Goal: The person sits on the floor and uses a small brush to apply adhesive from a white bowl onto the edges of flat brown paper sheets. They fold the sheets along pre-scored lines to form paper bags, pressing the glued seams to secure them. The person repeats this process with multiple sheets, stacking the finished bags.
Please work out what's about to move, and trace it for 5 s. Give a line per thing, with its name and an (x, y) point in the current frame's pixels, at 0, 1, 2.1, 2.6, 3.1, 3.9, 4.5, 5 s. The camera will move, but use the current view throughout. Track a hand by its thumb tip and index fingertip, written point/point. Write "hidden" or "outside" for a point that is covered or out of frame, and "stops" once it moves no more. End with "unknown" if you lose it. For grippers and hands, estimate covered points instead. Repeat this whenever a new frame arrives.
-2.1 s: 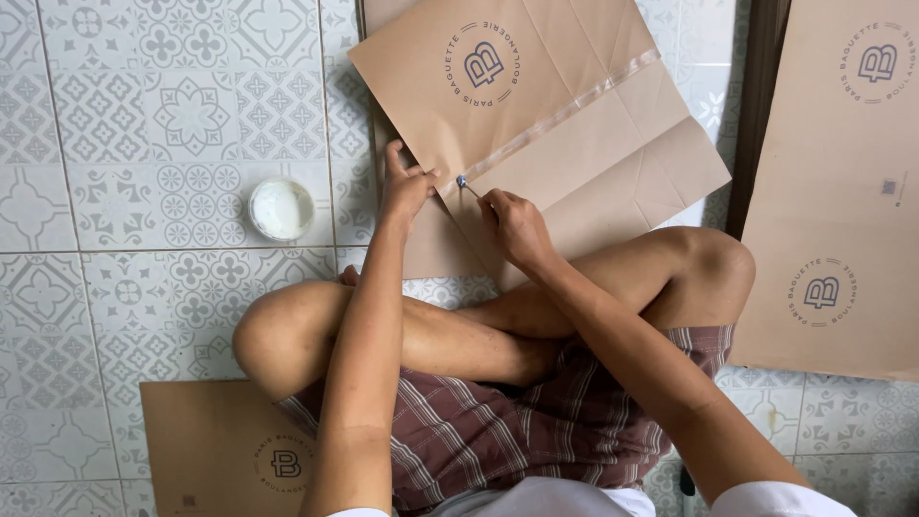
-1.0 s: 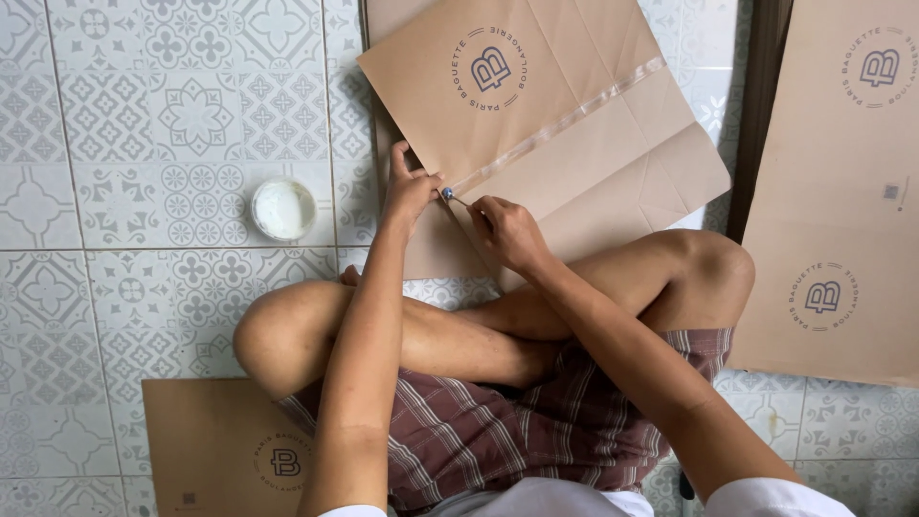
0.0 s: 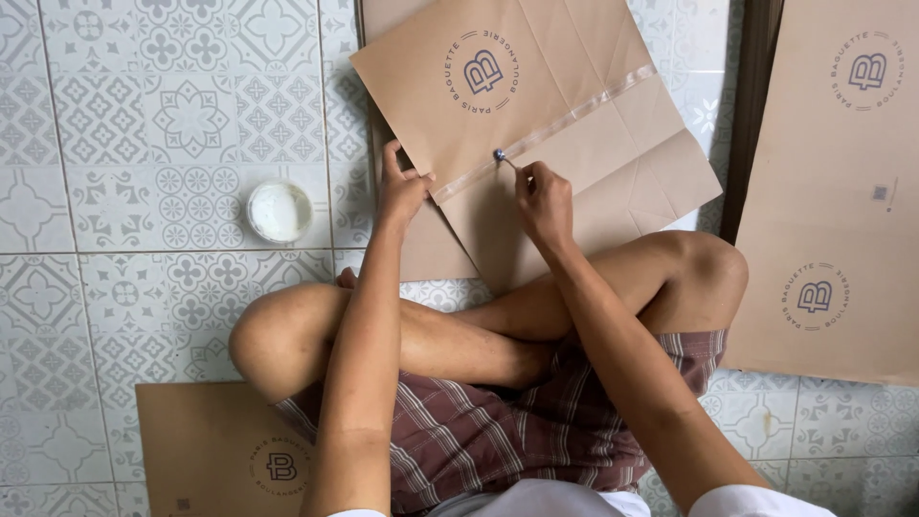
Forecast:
brown paper bag sheet with logo: (534, 126) (505, 134) (489, 140) stops
small glue brush: (511, 165) (569, 129) (595, 118) (578, 128) (581, 126) (578, 126) (566, 131) (582, 123)
left hand: (430, 176)/(398, 141) (399, 167)/(370, 132) (381, 170)/(353, 130) stops
right hand: (523, 175)/(521, 181) (580, 136)/(581, 142) (607, 128)/(605, 134) (577, 144)/(580, 148) (588, 139)/(593, 130) (582, 139)/(583, 135) (581, 150)/(566, 143) (594, 131)/(590, 131)

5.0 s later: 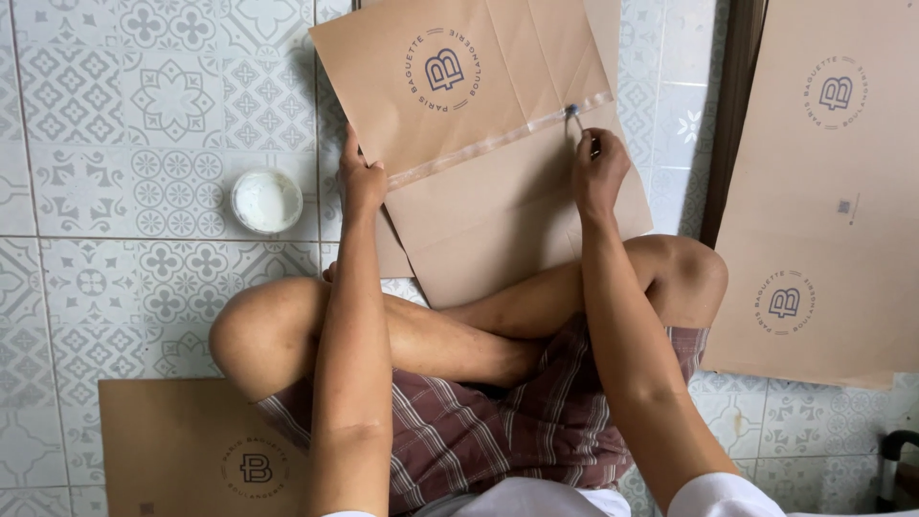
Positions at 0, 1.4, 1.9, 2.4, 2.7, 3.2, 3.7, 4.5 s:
brown paper bag sheet with logo: (481, 135) (485, 136) (479, 137) (476, 138) (474, 137) (517, 127) (520, 132) (512, 123)
small glue brush: (579, 124) (512, 150) (587, 121) (590, 125) (572, 130) (473, 177) (458, 186) (354, 156)
left hand: (373, 159)/(344, 122) (379, 158)/(353, 122) (368, 155)/(340, 116) (362, 156)/(335, 116) (367, 159)/(339, 122) (421, 162)/(386, 132) (425, 166)/(393, 137) (372, 156)/(344, 137)
right hand: (590, 132)/(586, 132) (524, 163)/(520, 156) (601, 131)/(595, 132) (606, 135)/(597, 136) (584, 137)/(579, 140) (485, 189)/(483, 185) (473, 196)/(469, 193) (364, 154)/(365, 151)

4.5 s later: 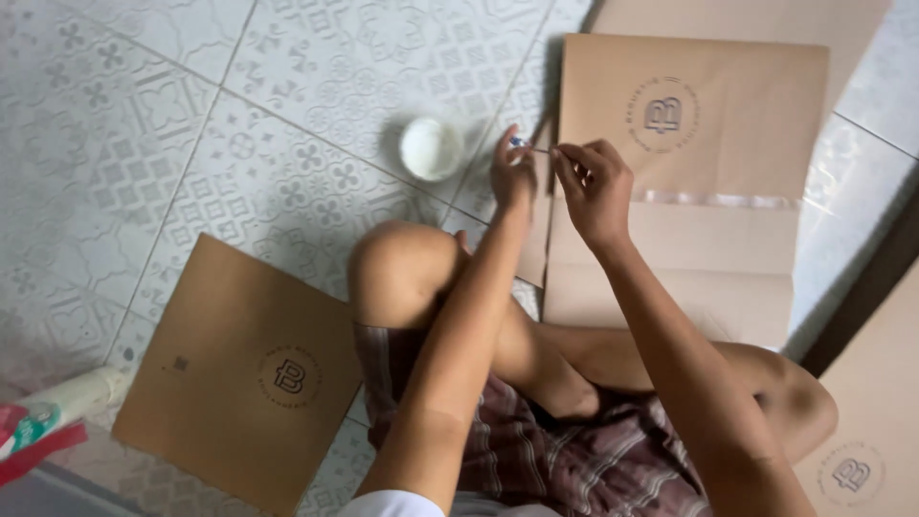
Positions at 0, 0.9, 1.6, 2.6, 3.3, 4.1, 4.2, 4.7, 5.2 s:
brown paper bag sheet with logo: (681, 184) (670, 191) (693, 167) (706, 171) (686, 181) (664, 160) stops
small glue brush: (538, 149) (456, 147) stops
left hand: (531, 154)/(515, 126) (559, 247)/(547, 196) (511, 203)/(539, 168) (522, 174)/(516, 164) (529, 173)/(518, 168) (527, 169)/(519, 138) (529, 166)/(522, 139) (529, 148)/(523, 135) (530, 152)/(522, 132)
right hand: (558, 152)/(559, 150) (771, 238)/(801, 231) (784, 287)/(781, 271) (795, 280)/(784, 280) (687, 290)/(684, 273) (656, 253)/(672, 217) (726, 240)/(756, 213) (736, 250)/(759, 246) (746, 250)/(757, 254)

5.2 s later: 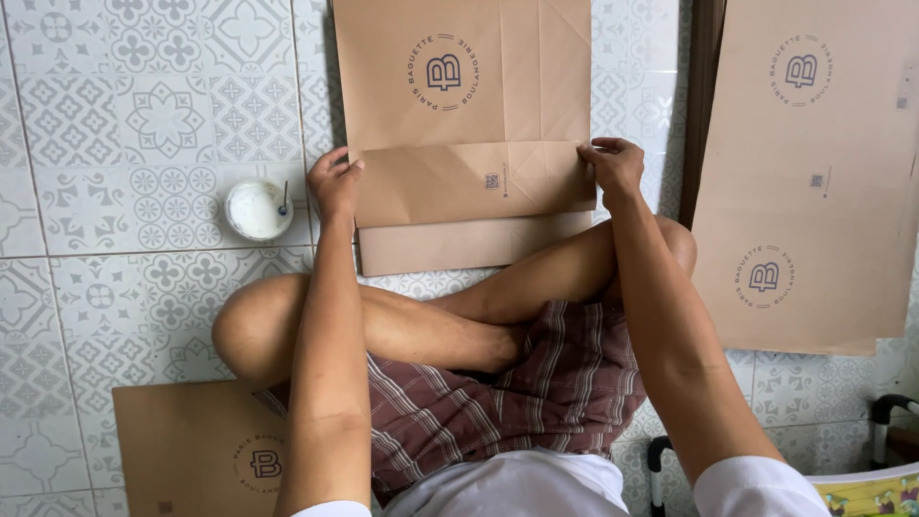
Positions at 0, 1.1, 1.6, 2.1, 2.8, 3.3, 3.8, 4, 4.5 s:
brown paper bag sheet with logo: (468, 106) (464, 109) (464, 108) (459, 104) (461, 88) stops
left hand: (363, 161)/(347, 147) (362, 162)/(347, 152) (360, 161)/(347, 153) (352, 158)/(344, 153) (353, 147)/(345, 143) (350, 146)/(344, 141) (351, 149)/(340, 133) (423, 158)/(426, 125) (444, 167)/(421, 131)
right hand: (580, 147)/(595, 144) (581, 144)/(590, 142) (582, 143)/(590, 141) (588, 129)/(593, 120) (457, 194)/(443, 151) unknown

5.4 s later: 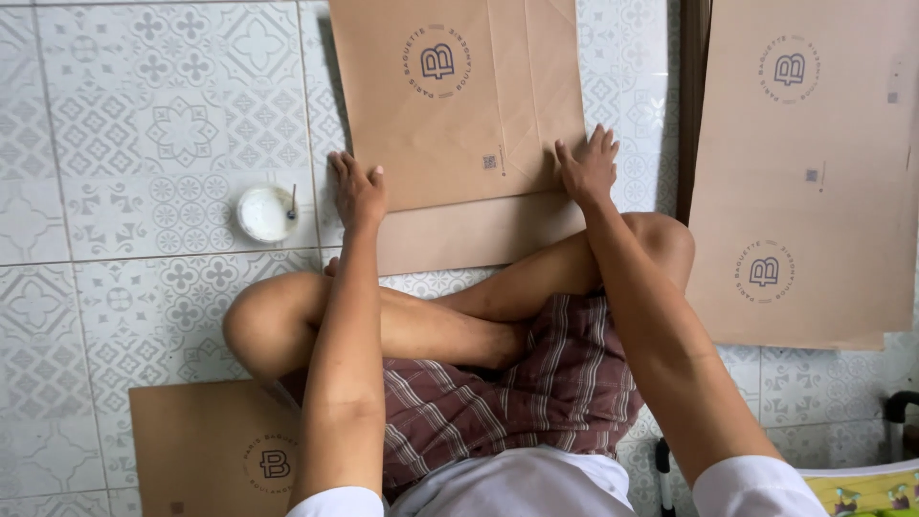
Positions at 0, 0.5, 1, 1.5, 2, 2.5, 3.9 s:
brown paper bag sheet with logo: (461, 93) (467, 117) (467, 117) (467, 117) (467, 117) (465, 99) (494, 132)
left hand: (376, 166)/(343, 152) (394, 192)/(393, 174) (443, 229)/(447, 208) (455, 257)/(463, 236) (455, 222)/(455, 210) (454, 193)/(437, 183) (414, 188)/(438, 147)
right hand: (555, 140)/(601, 126) (542, 196)/(564, 169) (526, 232)/(535, 209) (531, 234)/(524, 214) (525, 178)/(533, 163) (573, 161)/(588, 136) (469, 246)/(461, 195)

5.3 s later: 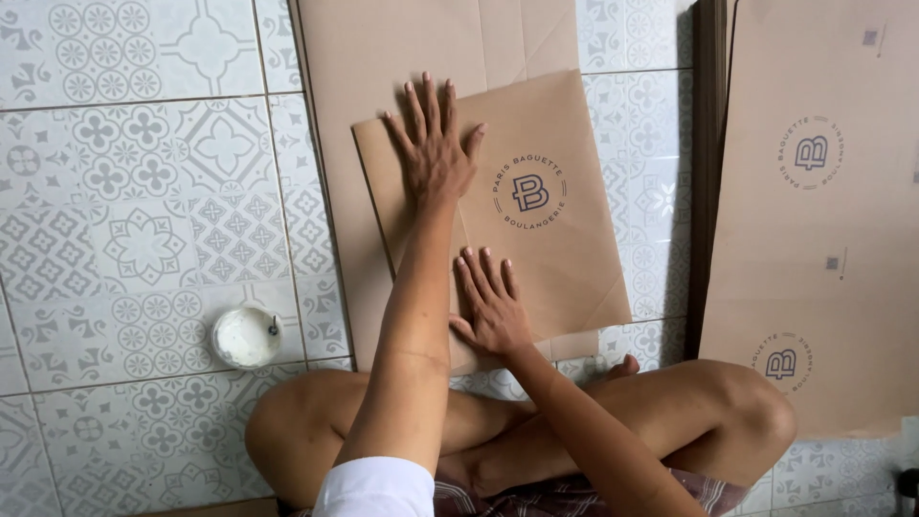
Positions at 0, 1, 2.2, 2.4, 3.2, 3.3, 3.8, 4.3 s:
brown paper bag sheet with logo: (491, 221) (495, 232) (494, 248) (498, 239) (407, 352) (402, 392) outside (365, 416)
left hand: (484, 124)/(449, 79) (480, 288)/(452, 259) (455, 345)/(451, 329) (431, 309)/(407, 288) (400, 393)/(380, 372) (370, 444)/(349, 411) outside (330, 481)/(267, 507)
right hand: (444, 317)/(460, 260) (449, 314)/(453, 266) (511, 300)/(498, 276) (588, 290)/(617, 245) (532, 371)/(533, 356) (547, 351)/(553, 347) (529, 408)/(501, 361) (477, 323)/(479, 299)

